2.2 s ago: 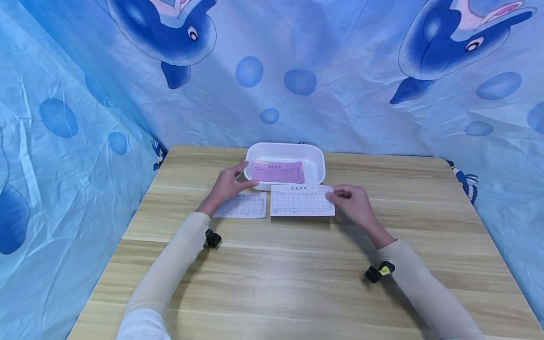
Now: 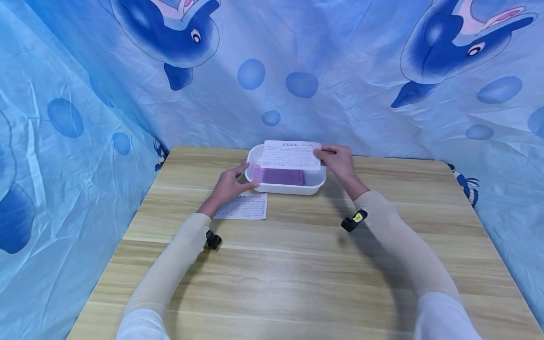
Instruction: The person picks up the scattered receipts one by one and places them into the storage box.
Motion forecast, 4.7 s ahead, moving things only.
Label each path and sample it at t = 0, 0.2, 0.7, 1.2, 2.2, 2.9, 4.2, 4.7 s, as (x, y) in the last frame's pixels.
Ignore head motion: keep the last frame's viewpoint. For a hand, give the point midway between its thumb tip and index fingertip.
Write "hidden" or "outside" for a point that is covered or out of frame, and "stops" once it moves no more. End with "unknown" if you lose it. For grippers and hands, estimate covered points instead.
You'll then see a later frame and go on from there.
white paper receipt: (291, 156) (287, 155) (281, 160) (278, 165) (278, 175) stops
right hand: (312, 149) (307, 148) (298, 151) (293, 158) (300, 151) (283, 184) (262, 201) (259, 204)

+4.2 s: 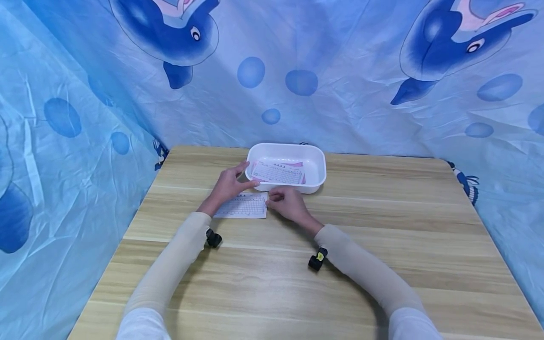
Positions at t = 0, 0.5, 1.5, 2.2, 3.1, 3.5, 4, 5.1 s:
white paper receipt: (241, 206) (241, 206) (241, 207) (241, 209) (248, 211) (257, 215) (272, 213) (284, 168)
right hand: (262, 200) (259, 203) (259, 202) (260, 208) (267, 203) (276, 203) (292, 200) (308, 158)

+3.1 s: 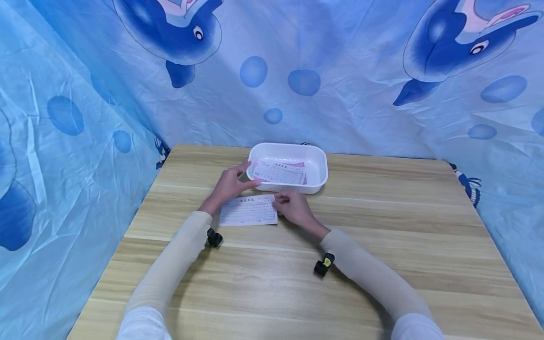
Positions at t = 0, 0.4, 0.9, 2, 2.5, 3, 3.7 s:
white paper receipt: (249, 211) (258, 215) (273, 213) (286, 169) (288, 154) (285, 156) (277, 167)
right hand: (268, 203) (278, 203) (294, 200) (310, 158) (310, 145) (305, 146) (294, 157)

